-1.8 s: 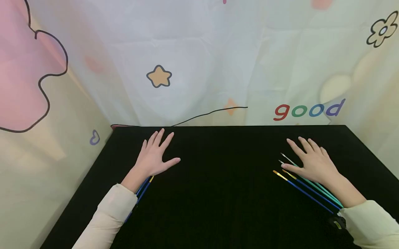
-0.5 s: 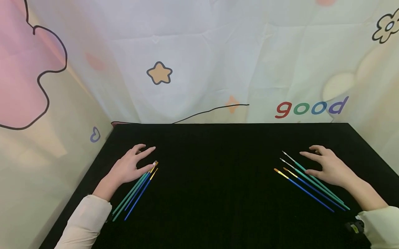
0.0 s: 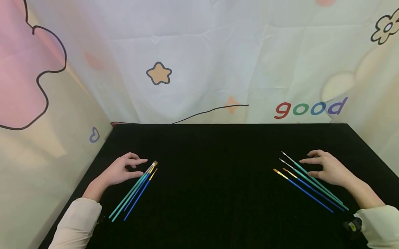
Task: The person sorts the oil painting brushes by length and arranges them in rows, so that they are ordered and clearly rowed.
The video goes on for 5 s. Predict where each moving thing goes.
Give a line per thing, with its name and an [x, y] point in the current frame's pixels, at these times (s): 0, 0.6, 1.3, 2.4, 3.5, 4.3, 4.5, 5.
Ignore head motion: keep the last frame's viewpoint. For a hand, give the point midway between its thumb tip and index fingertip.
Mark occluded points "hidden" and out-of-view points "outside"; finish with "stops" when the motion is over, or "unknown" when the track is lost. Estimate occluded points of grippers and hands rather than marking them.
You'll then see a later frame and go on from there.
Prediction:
thin teal paintbrush: [132, 190] [132, 190] [132, 190] [130, 190] [130, 188] [127, 185] [129, 181] [137, 173]
left hand: [151, 164] [145, 173] [145, 178] [144, 179] [144, 179] [142, 175] [143, 172] [148, 164]

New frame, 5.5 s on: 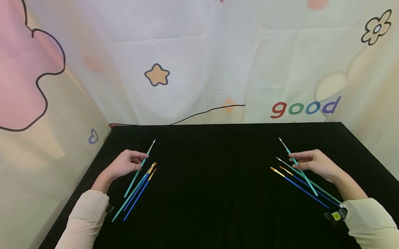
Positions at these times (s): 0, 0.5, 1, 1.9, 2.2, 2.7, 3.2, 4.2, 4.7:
thin teal paintbrush: [140, 168] [146, 162] [155, 156] [167, 150] [171, 149] [178, 146] [186, 144] [194, 143] [197, 143]
thin teal paintbrush: [298, 166] [289, 163] [278, 155] [267, 149] [264, 148] [261, 146] [257, 147] [252, 145] [251, 145]
left hand: [151, 159] [156, 153] [164, 148] [174, 142] [178, 141] [184, 139] [191, 136] [198, 136] [201, 137]
right hand: [287, 158] [280, 154] [271, 148] [262, 141] [259, 141] [256, 140] [252, 140] [248, 139] [247, 139]

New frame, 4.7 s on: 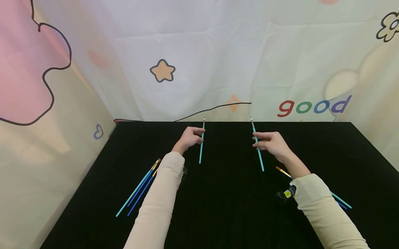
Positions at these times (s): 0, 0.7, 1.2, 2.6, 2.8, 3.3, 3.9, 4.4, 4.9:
thin teal paintbrush: [257, 144] [254, 143] [252, 143] [233, 141] [230, 141] [225, 141] [220, 142] [216, 141] [215, 141]
left hand: [206, 135] [209, 136] [210, 139] stops
right hand: [253, 137] [250, 137] [247, 137] [231, 135] [228, 135] [224, 135] [219, 136] [215, 136] [214, 137]

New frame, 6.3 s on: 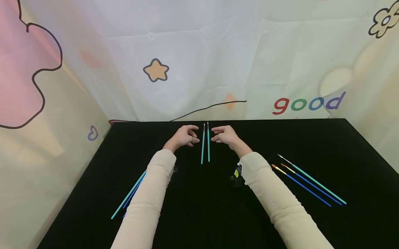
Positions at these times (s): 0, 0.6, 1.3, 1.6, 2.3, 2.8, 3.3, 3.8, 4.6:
left hand: [201, 133] [202, 130] [199, 133] [196, 135] [191, 141] [184, 147] [178, 151] [170, 155] [158, 164]
right hand: [213, 133] [216, 131] [225, 132] [231, 134] [248, 138] [263, 141] [272, 144] [280, 148] [291, 159]

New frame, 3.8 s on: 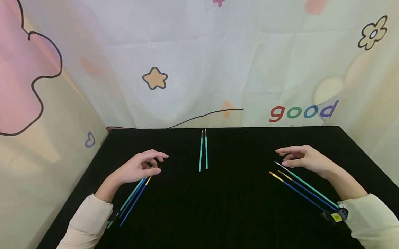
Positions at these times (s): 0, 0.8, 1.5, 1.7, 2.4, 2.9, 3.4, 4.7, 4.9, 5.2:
left hand: [168, 161] [156, 170] [147, 175] [146, 177] [140, 179] [142, 184] stops
right hand: [277, 154] [288, 165] [292, 173] [293, 173] stops

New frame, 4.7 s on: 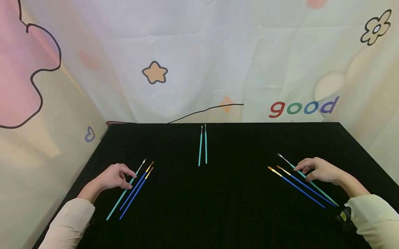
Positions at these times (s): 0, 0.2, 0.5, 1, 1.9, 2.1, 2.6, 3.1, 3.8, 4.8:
long teal paintbrush: [127, 190] [126, 189] [125, 188] [122, 186] [133, 174] [138, 172] [148, 164] [158, 154] [166, 148] [178, 141]
long teal paintbrush: [308, 180] [308, 179] [308, 178] [309, 178] [300, 175] [298, 174] [292, 170] [287, 167] [283, 164] [277, 164]
left hand: [141, 178] [140, 178] [139, 177] [137, 176] [145, 163] [149, 162] [158, 154] [166, 146] [173, 140] [184, 134]
right hand: [295, 171] [294, 171] [294, 170] [296, 168] [288, 164] [287, 164] [282, 161] [277, 158] [274, 155] [269, 154]

